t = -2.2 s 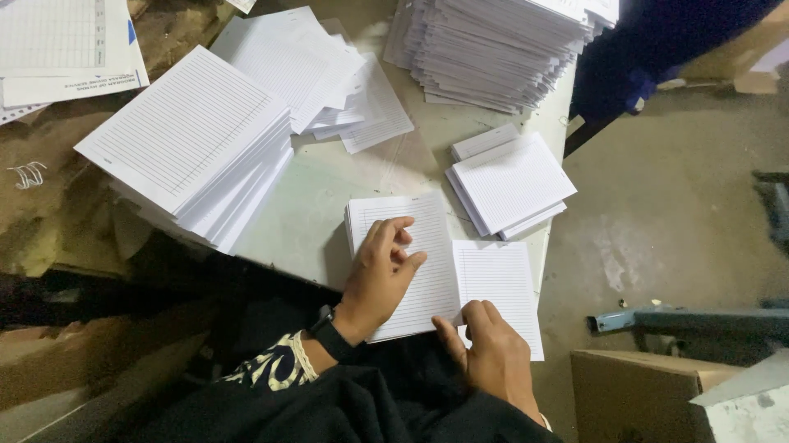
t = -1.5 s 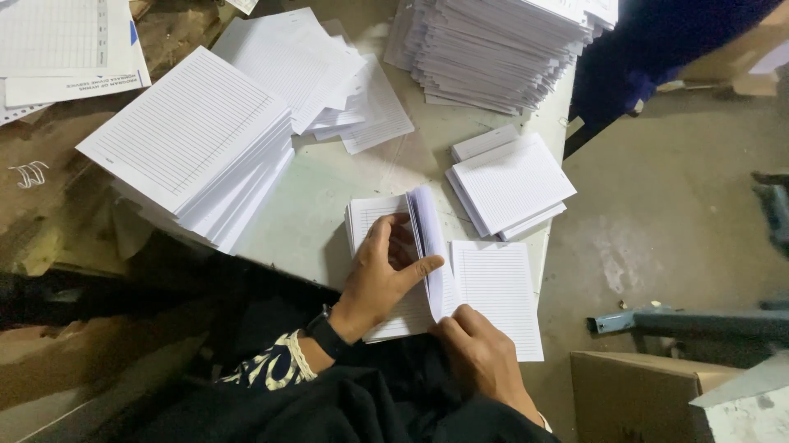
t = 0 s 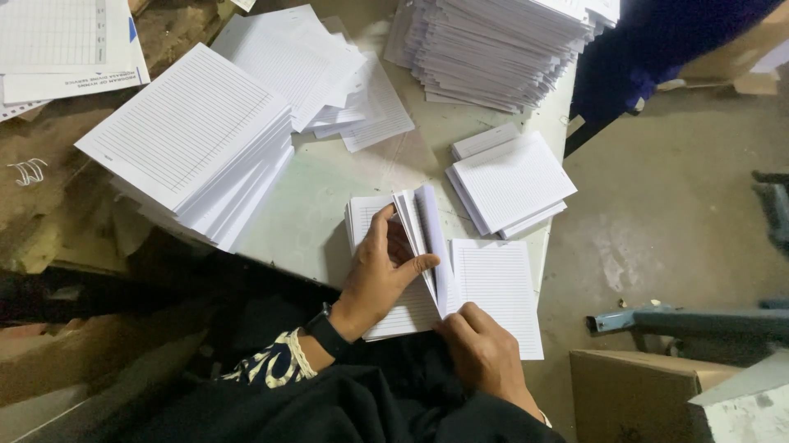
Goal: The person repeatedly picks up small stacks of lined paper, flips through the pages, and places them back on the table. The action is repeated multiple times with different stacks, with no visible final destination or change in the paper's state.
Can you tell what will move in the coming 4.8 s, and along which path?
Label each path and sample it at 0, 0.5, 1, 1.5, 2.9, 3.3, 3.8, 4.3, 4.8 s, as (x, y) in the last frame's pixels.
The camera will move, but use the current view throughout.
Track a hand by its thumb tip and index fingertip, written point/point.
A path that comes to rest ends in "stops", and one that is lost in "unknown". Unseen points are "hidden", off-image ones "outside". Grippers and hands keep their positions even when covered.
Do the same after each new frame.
left hand: (435, 260)/(394, 207) (429, 256)/(412, 205) (436, 259)/(410, 242) (434, 258)/(409, 241) (431, 256)/(408, 236) (423, 253)/(390, 191) (433, 256)/(408, 237) (431, 254)/(406, 235) (412, 249)/(404, 211)

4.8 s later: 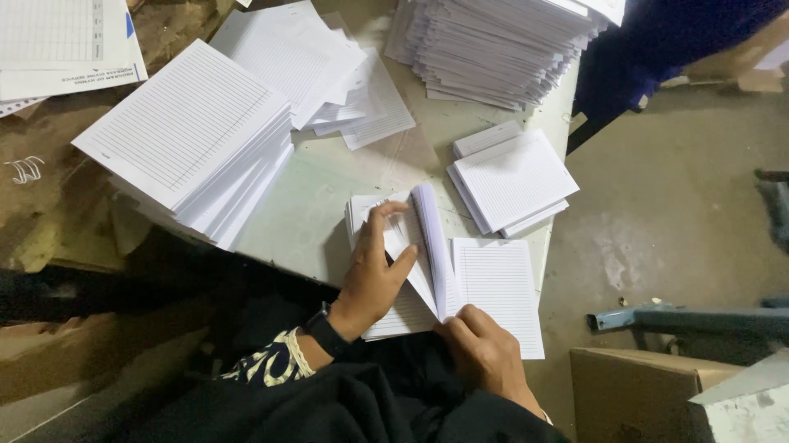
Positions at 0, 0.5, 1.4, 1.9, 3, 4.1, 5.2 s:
small bundle of lined paper: (424, 250) (423, 246) (423, 246) (423, 249) (413, 246) (409, 265) (427, 259)
left hand: (414, 248)/(405, 210) (434, 257)/(410, 232) (429, 252)/(407, 233) (420, 250)/(402, 234) (409, 251)/(393, 221) (420, 255)/(376, 191) (415, 251)/(419, 235)
right hand: (443, 327)/(450, 337) (442, 326)/(448, 336) (442, 324)/(453, 336) (444, 326)/(457, 336) (406, 317)/(412, 272) (443, 309)/(456, 265) (436, 324)/(454, 344)

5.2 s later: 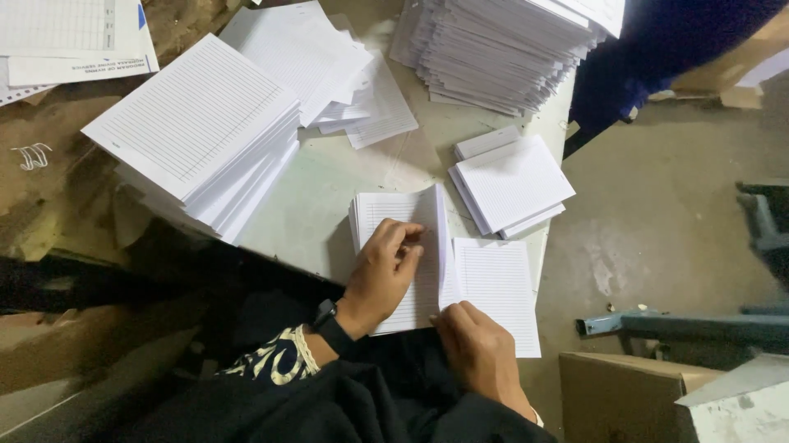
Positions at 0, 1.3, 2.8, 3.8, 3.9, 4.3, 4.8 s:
left hand: (419, 248)/(423, 232) (439, 259)/(403, 199) (437, 257)/(414, 243) (437, 257)/(413, 233) (437, 257)/(412, 233) (435, 257)/(411, 232) (440, 258)/(415, 236)

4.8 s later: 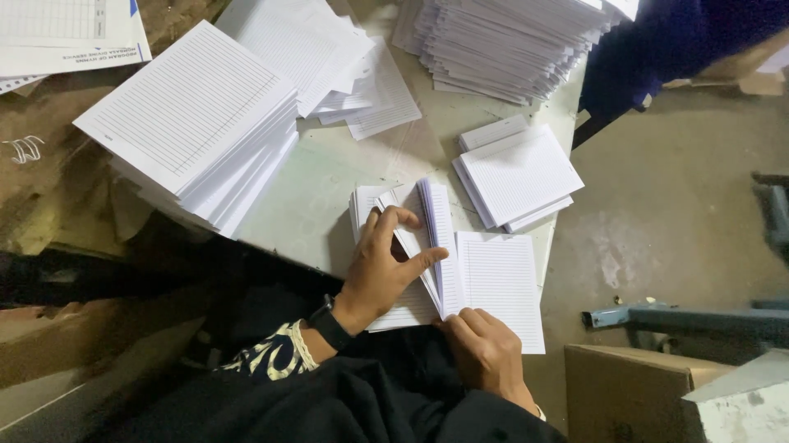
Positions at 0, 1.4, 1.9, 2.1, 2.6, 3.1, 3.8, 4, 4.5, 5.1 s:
small bundle of lined paper: (428, 244) (430, 246) (432, 244) (432, 244) (432, 246) (426, 258) (453, 279) (445, 281) (427, 274) (431, 283)
left hand: (442, 253)/(417, 230) (430, 250)/(416, 231) (436, 249)/(417, 230) (436, 248)/(417, 229) (429, 248)/(415, 231) (437, 249)/(403, 186) (417, 275)/(406, 253) (413, 277)/(403, 267) (392, 267)/(383, 246) (386, 265)/(386, 249)
right hand: (441, 319)/(454, 337) (446, 316)/(459, 340) (446, 316)/(459, 340) (444, 317)/(459, 341) (445, 316)/(460, 340) (451, 316)/(465, 328) (492, 332)/(494, 334) (549, 322)/(555, 318) (548, 352)/(558, 357) (462, 318)/(476, 323)

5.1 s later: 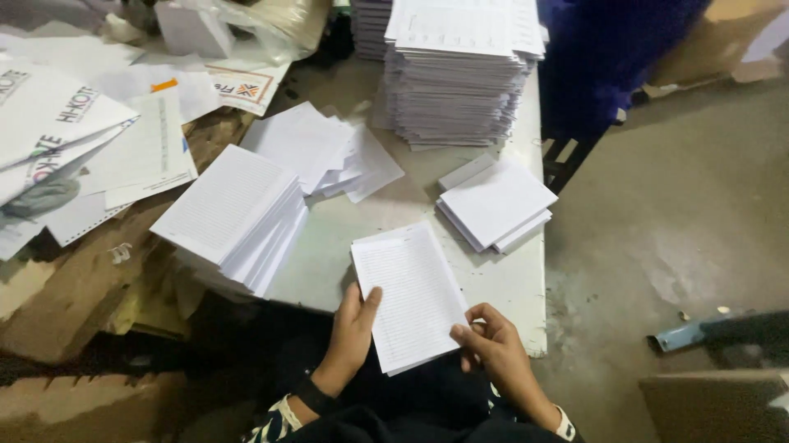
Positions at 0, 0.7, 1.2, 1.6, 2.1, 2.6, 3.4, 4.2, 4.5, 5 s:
small bundle of lined paper: (411, 295) (444, 282) (422, 281) (427, 283) (519, 207) (511, 193) (501, 198) stops
thick stack of lined paper: hidden (421, 312) (421, 312) (421, 312) (421, 312) (421, 312) (421, 312) (401, 286) (398, 285) (402, 279)
left hand: (378, 291)/(380, 281) (372, 265)/(369, 255) (380, 284)/(368, 270) (387, 284)/(383, 251) (398, 277)/(391, 267) (335, 312)/(331, 297) (388, 310)/(385, 300) (390, 359)/(385, 316) (396, 357)/(384, 308) (419, 282)/(419, 282)
right hand: (453, 327)/(467, 331) (486, 314)/(493, 288) (460, 285)/(470, 266) (483, 294)/(476, 274) (546, 241)/(548, 229) (533, 214)/(534, 212) (486, 309)/(484, 310) (451, 340)/(457, 300) stops

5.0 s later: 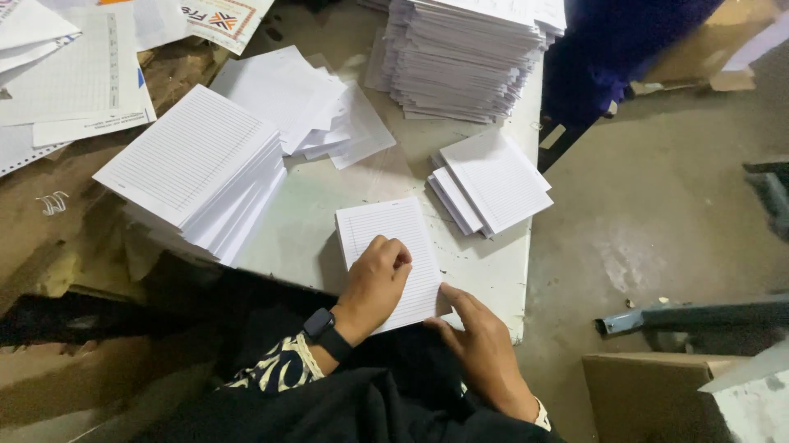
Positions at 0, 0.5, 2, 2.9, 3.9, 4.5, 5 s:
left hand: (405, 263)/(405, 263) (404, 263)/(404, 264) (403, 246)/(393, 246) (413, 256)/(393, 246) (406, 249)/(395, 247) (407, 249)/(395, 248) (422, 266)/(389, 234)
right hand: (430, 322)/(442, 289) (442, 309)/(455, 321) (427, 314)/(444, 320) (440, 309)/(451, 319) (417, 313)/(436, 321) (429, 315)/(445, 320) (442, 320)/(430, 320)

